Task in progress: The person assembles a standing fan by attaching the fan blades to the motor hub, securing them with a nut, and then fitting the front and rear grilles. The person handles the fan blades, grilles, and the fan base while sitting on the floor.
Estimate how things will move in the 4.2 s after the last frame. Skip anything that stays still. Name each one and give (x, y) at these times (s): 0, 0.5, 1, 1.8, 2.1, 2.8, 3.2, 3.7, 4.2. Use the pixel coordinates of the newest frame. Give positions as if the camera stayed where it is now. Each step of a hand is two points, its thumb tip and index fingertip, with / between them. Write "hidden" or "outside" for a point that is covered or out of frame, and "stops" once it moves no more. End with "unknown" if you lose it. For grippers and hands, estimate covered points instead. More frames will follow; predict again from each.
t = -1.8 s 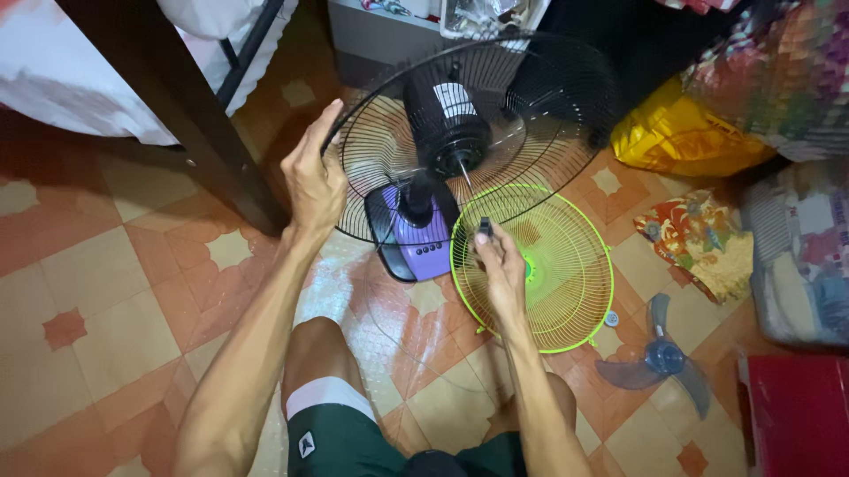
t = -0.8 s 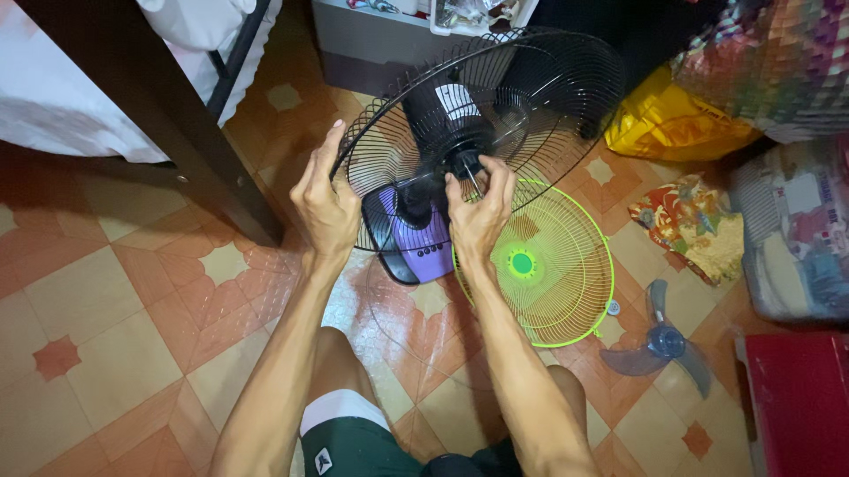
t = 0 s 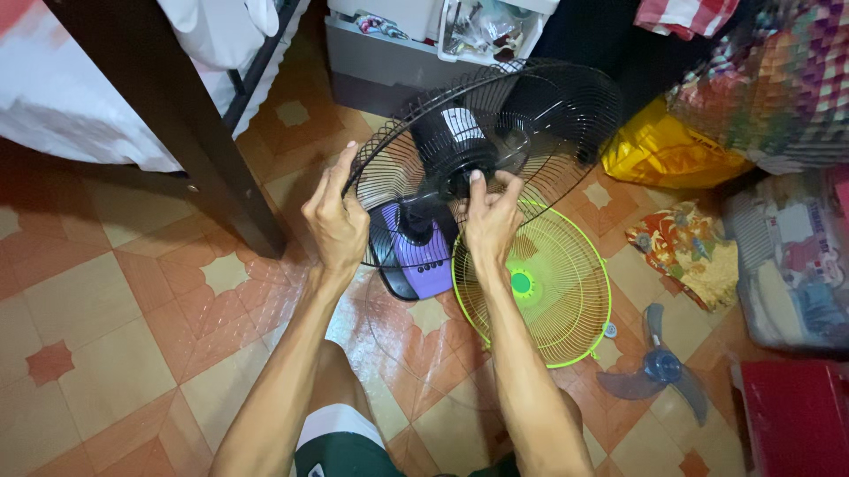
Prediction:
left hand: (342, 193)/(350, 140) (344, 196)/(355, 147) (350, 189)/(358, 148) (345, 197)/(352, 149) (345, 195)/(351, 150) (349, 195)/(353, 152) (365, 190)/(351, 154) (372, 190)/(358, 162) (374, 186)/(360, 154)
right hand: (477, 176)/(496, 174) (496, 183)/(447, 209) (528, 186)/(466, 211) (513, 189)/(447, 221) (523, 196)/(456, 204) (512, 195)/(443, 226) (504, 199)/(444, 239) (521, 194)/(486, 194) (481, 193)/(442, 223)

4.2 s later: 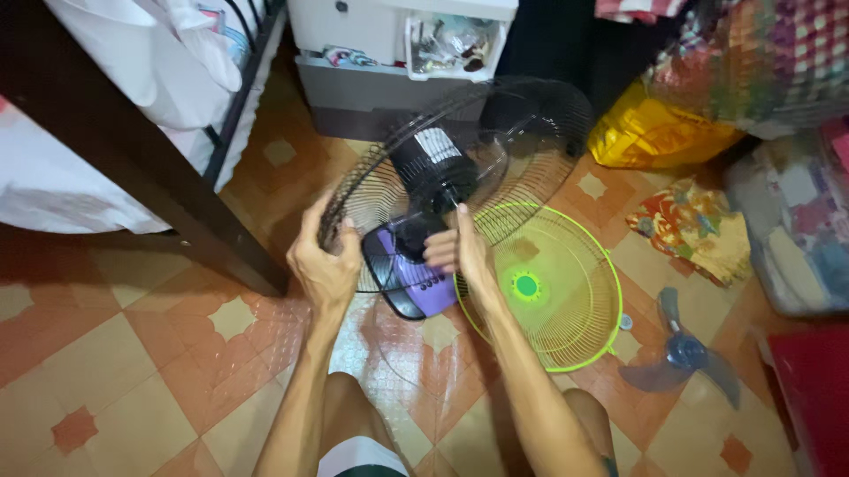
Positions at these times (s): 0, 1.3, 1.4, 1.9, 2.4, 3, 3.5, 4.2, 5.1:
black grille lock nut: (450, 197) (455, 196) (457, 194) (455, 199) (455, 199) (452, 202) (474, 196) stops
blue three-blade fan propeller: (685, 352) (685, 352) (685, 352) (685, 352) (685, 352) (685, 352) (685, 352) (715, 345) (698, 298)
left hand: (349, 218)/(331, 190) (337, 220)/(336, 210) (336, 221)/(335, 211) (338, 225)/(337, 228) (335, 229)/(334, 232) (336, 227)/(335, 236) (436, 344)/(436, 337) (554, 338)/(559, 336) (637, 322)/(626, 299)
right hand: (463, 204)/(430, 239) (440, 208)/(476, 196) (442, 206)/(476, 200) (476, 189)/(445, 215) (441, 202)/(472, 202) (466, 189)/(456, 231) (530, 306)/(531, 318) (667, 375)/(695, 379) (646, 339)/(642, 336)

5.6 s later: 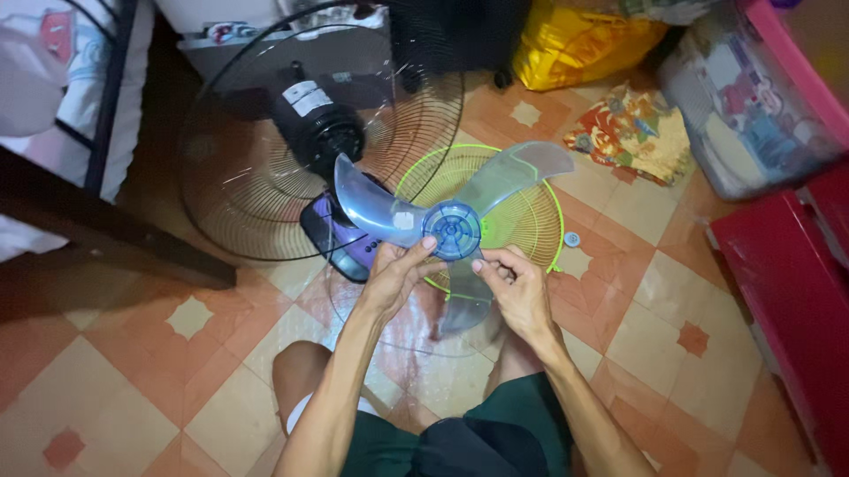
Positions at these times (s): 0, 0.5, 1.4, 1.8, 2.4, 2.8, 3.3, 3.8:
black wire rear fan grille: (322, 130) (322, 130) (322, 130) (322, 130) (322, 130) (322, 130) (332, 132) (331, 145)
blue three-blade fan propeller: (451, 231) (432, 242) (440, 243) (389, 194) (369, 196) (366, 201) (357, 190) (354, 183)
left hand: (430, 238)/(438, 229) (424, 276)/(435, 239) (335, 178)/(352, 179) (360, 174)/(371, 175) (363, 177)/(364, 185) (296, 177)/(297, 185) (194, 158)/(180, 125) (220, 214)/(213, 186)
right hand: (476, 266)/(480, 254) (481, 230)/(442, 229) (466, 257)/(445, 242) (389, 216)/(402, 194) (376, 219)/(389, 190) (369, 218)/(392, 201) (368, 188)/(374, 208) (388, 168)/(391, 196)

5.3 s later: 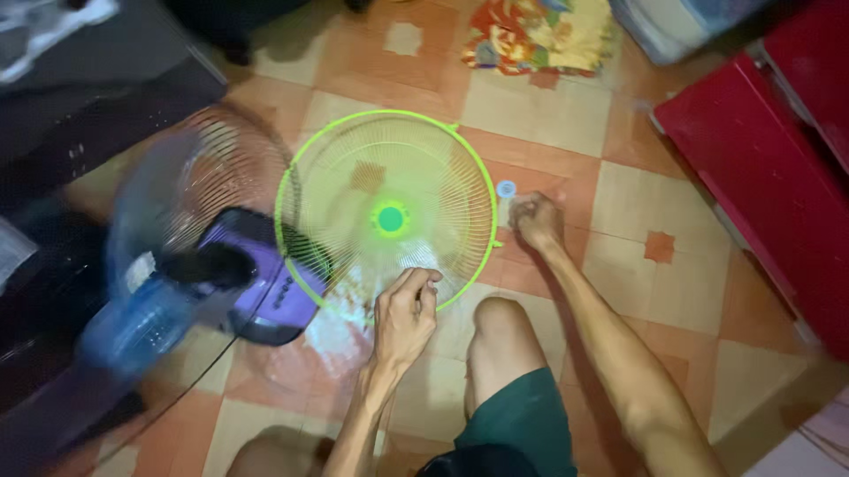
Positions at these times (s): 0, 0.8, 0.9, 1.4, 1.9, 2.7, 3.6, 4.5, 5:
blue three-blade fan propeller: (135, 325) (135, 325) (135, 325) (135, 325) (128, 321) (112, 342) (119, 343) (125, 335) (133, 329)
small white blade cap nut: (505, 189) (497, 213) (469, 228) (212, 322) (151, 334) (175, 315) (172, 327) (166, 333) (176, 324)
left hand: (425, 285)/(435, 277) (389, 313)/(399, 305) (363, 332)/(374, 320) (152, 366)/(84, 348) (148, 353)/(123, 312) (137, 371)/(117, 328) (142, 372)/(125, 329) (148, 366)/(119, 317) (155, 362)/(134, 317)
right hand: (522, 208)/(518, 206) (492, 230)/(500, 213) (465, 241)/(470, 227) (210, 334)/(234, 311) (166, 339)/(186, 316) (189, 311)/(207, 303) (191, 329)/(200, 308) (178, 330)/(191, 311) (195, 322)/(203, 305)

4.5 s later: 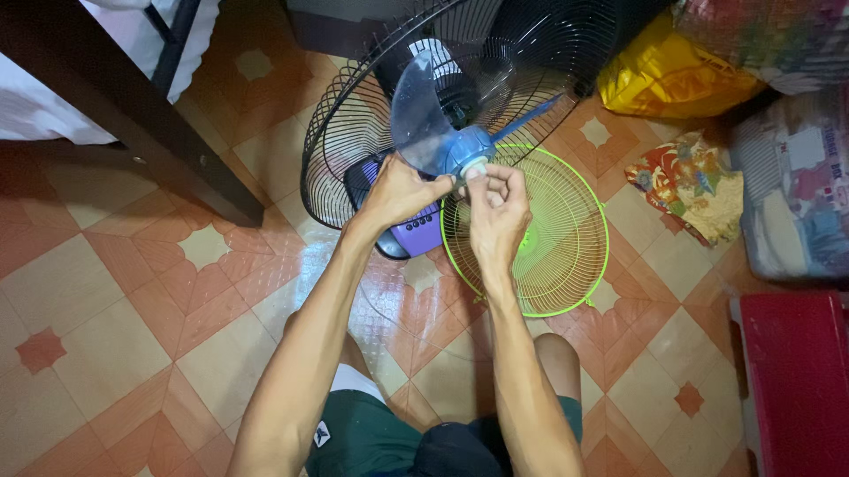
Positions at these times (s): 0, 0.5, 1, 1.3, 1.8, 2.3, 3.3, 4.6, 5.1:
right hand: (474, 174)/(484, 170) (474, 180)/(485, 173) (475, 175)/(481, 174) (473, 179)/(484, 171) (478, 173)/(478, 179) (485, 173)/(503, 166) (487, 168)/(490, 173) (490, 165)/(472, 182) (483, 171)/(487, 174)

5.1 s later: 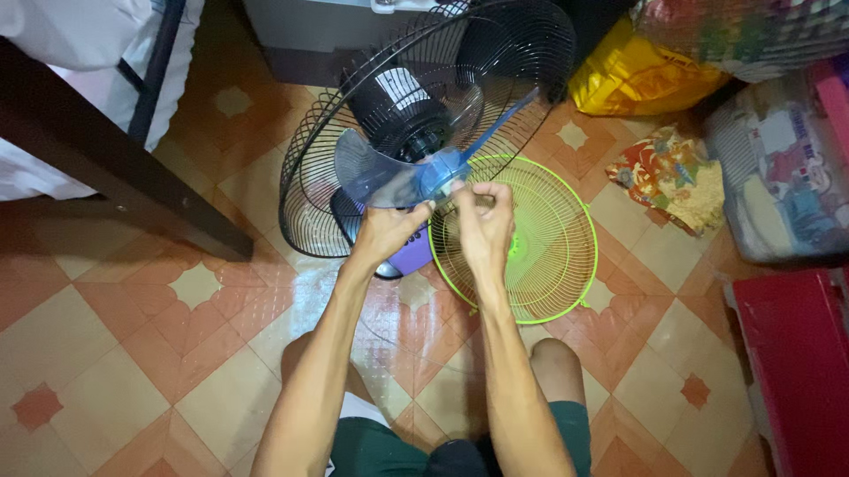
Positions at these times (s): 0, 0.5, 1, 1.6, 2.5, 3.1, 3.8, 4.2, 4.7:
blue three-blade fan propeller: (443, 174) (439, 176) (442, 175) (443, 173) (446, 178) (437, 182) (413, 182) stops
small white blade cap nut: (452, 187) (448, 190) (450, 189) (450, 187) (452, 189) (445, 196) (423, 193) stops
lime green front fan grille: (513, 241) (513, 241) (513, 241) (513, 241) (513, 241) (513, 241) (510, 244) (510, 248) (589, 247)
left hand: (429, 206)/(427, 169) (428, 209)/(426, 170) (426, 207)/(428, 171) (429, 204)/(429, 167) (432, 202)/(434, 159) (432, 209)/(417, 172) (472, 313)/(477, 285) (474, 310)/(471, 299) (593, 270)/(584, 256)
right hand: (463, 193)/(467, 196) (457, 187)/(451, 197) (458, 184)/(443, 201) (466, 180)/(448, 204) (453, 185)/(447, 201) (443, 203)/(455, 202) (575, 290)/(596, 284) (569, 309)/(564, 306) (594, 328)/(609, 325)

